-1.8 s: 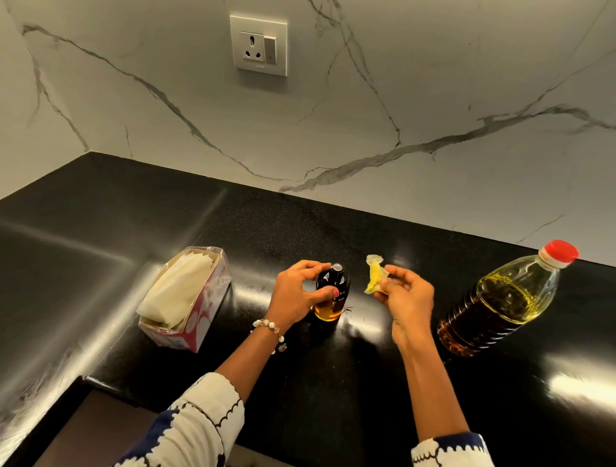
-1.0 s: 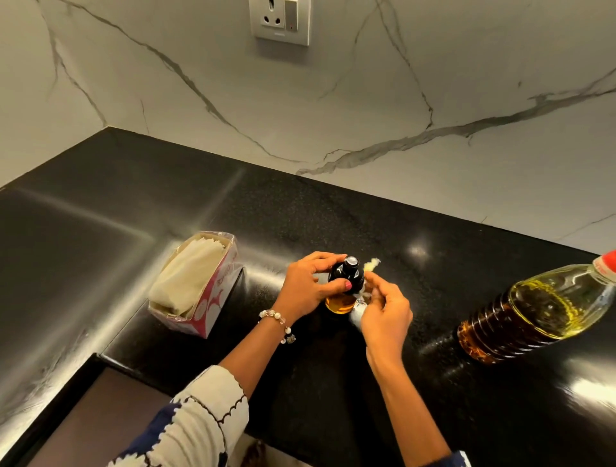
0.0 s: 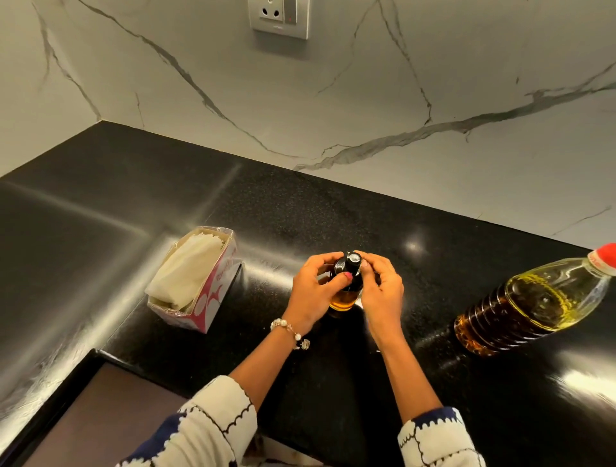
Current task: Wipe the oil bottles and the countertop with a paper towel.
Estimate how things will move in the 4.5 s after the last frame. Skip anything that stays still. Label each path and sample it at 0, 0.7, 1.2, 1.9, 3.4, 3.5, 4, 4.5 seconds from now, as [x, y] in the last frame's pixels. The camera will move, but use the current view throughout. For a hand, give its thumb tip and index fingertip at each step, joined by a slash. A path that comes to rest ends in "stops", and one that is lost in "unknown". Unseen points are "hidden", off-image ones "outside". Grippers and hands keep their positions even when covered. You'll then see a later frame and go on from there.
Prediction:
small oil bottle with black cap: [346, 283] [343, 278] [346, 281] [347, 281] [330, 272] [329, 265] [335, 257] [338, 252]
crumpled paper towel: [354, 266] [348, 247] hidden hidden [352, 284] [345, 285] [346, 285] [354, 275]
left hand: [348, 275]/[342, 254] [340, 264]/[340, 251] [343, 261]/[337, 253] [349, 276]/[342, 251] [347, 278]/[333, 258] [349, 273]/[333, 251] [355, 269]/[340, 243] [356, 261]/[343, 236]
right hand: [364, 264]/[355, 253] [358, 251]/[356, 241] [363, 264]/[356, 250] [364, 260]/[348, 247] [363, 281]/[352, 264] [355, 284]/[352, 263] [365, 289]/[359, 266] [369, 270]/[370, 246]

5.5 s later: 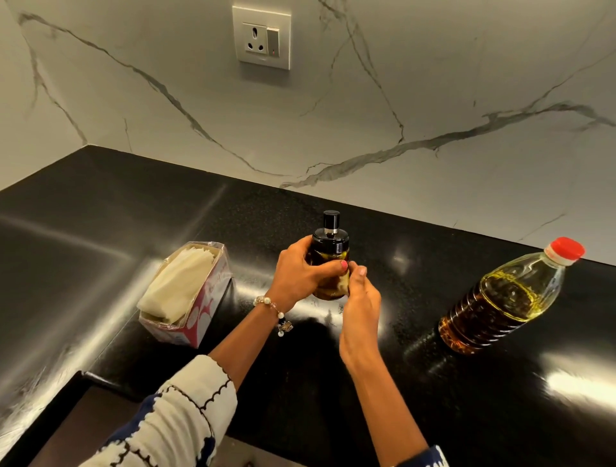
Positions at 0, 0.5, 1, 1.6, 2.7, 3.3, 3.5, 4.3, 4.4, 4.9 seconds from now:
small oil bottle with black cap: [330, 256] [338, 261] [355, 265] [350, 259] [336, 258] [323, 265] [326, 271] [304, 286] [304, 287] [297, 282]
crumpled paper towel: [343, 283] hidden hidden hidden [356, 250] [349, 285] [347, 294] [375, 308] [383, 313] [362, 301]
left hand: [345, 263]/[334, 242] [347, 271]/[346, 247] [352, 244]/[359, 253] [350, 243]/[364, 250] [326, 236]/[346, 258] [310, 236]/[327, 264] [315, 247]/[324, 264] [302, 261]/[304, 278] [303, 262]/[304, 278] [294, 259]/[296, 276]
right hand: [360, 265]/[342, 257] [374, 265]/[340, 267] [381, 269]/[353, 262] [388, 254]/[361, 237] [364, 263]/[362, 233] [377, 257]/[323, 270] [364, 272]/[332, 280] [377, 319]/[379, 302] [388, 321]/[387, 306] [370, 302]/[364, 295]

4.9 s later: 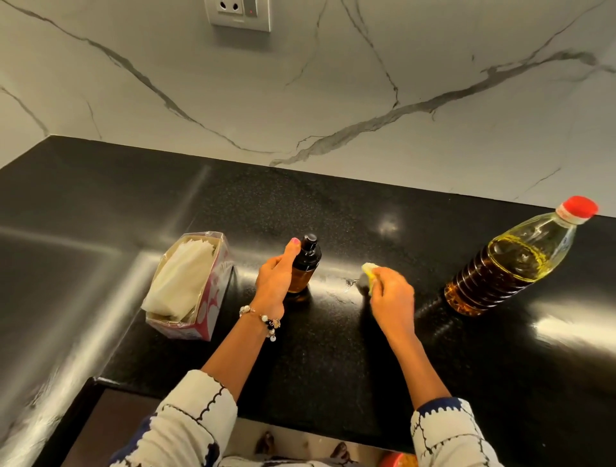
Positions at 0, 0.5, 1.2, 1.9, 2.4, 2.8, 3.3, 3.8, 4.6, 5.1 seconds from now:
small oil bottle with black cap: [304, 265] [302, 265] [294, 258] [286, 224] [305, 240] [332, 259] [336, 268] stops
crumpled paper towel: [370, 275] [323, 267] [367, 264] [314, 253] [407, 272] [402, 301] [402, 319] [377, 370] [381, 317] [365, 312]
left hand: [297, 241]/[301, 258] [283, 240]/[290, 258] [315, 274]/[292, 259] [302, 234]/[289, 228] [324, 253]/[307, 243] [348, 274]/[328, 256] [346, 290]/[313, 267] [333, 297]/[333, 295] [347, 298]/[349, 298] [351, 296]/[354, 294]
right hand: [377, 276]/[370, 269] [317, 296]/[319, 272] [361, 288]/[366, 277] [294, 282]/[299, 262] [380, 287]/[406, 275] [386, 328]/[398, 316] [393, 350]/[404, 337] [398, 351]/[388, 334] [395, 315]/[398, 306] [364, 333]/[368, 308]

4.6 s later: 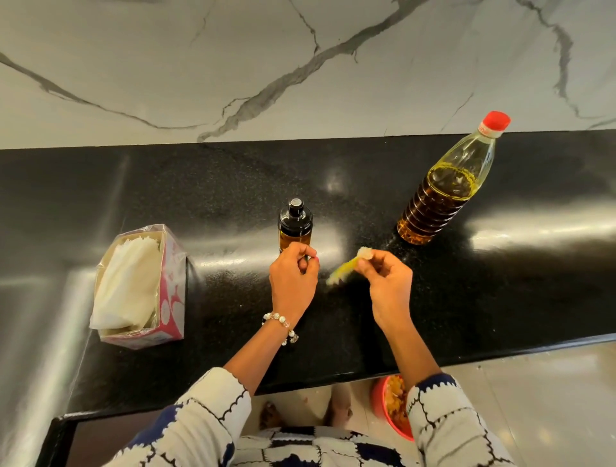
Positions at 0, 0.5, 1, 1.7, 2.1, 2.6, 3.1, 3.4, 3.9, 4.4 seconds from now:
crumpled paper towel: [348, 267] [332, 266] [339, 269] [465, 244] [440, 261] [394, 231] [366, 231] [390, 245] [379, 264] [488, 249]
large oil bottle with red cap: [449, 183] [449, 183] [449, 183] [459, 184] [445, 179] [381, 153] [368, 143] [376, 163] [416, 185] [417, 190]
left hand: [312, 257]/[315, 256] [317, 254]/[318, 251] [334, 248]/[337, 245] [457, 219]/[424, 173] [462, 201]/[424, 168] [404, 163]/[356, 146] [394, 158]/[345, 136] [401, 178]/[356, 155] [439, 205]/[397, 171] [413, 225]/[382, 199]
right hand: [360, 262]/[361, 252] [335, 285]/[334, 262] [347, 300]/[338, 269] [463, 266]/[467, 244] [455, 292]/[437, 261] [394, 256]/[395, 231] [360, 259]/[363, 233] [398, 269]/[392, 244] [377, 293]/[382, 268] [470, 270]/[484, 258]

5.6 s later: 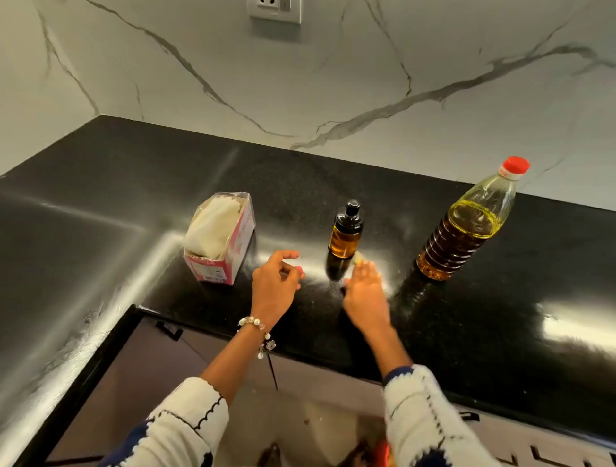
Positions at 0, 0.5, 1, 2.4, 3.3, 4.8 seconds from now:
crumpled paper towel: [358, 259] [409, 279] [326, 293] [358, 295] hidden [525, 395]
left hand: [297, 267]/[297, 256] [302, 274]/[301, 257] [319, 266]/[318, 248] [346, 280]/[348, 271] [343, 283]/[344, 273] [425, 333]/[432, 332]
right hand: [351, 286]/[359, 269] [404, 300]/[412, 284] [329, 317]/[332, 290] [347, 329]/[356, 295] [345, 355]/[328, 320] [515, 455]/[524, 416]

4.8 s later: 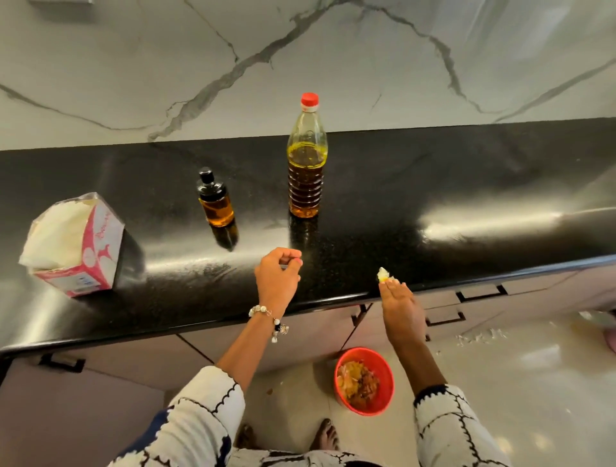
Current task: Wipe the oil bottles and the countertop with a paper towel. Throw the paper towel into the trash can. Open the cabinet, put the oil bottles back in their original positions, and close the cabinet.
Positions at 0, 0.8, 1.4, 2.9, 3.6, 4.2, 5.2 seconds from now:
left hand: [296, 258]/[300, 254] [416, 318]/[417, 312] [428, 345]/[428, 356] [365, 168]/[368, 164] outside outside unknown
right hand: [388, 322]/[387, 291] [418, 320]/[416, 311] [431, 355]/[433, 341] [428, 144]/[411, 157] outside outside unknown

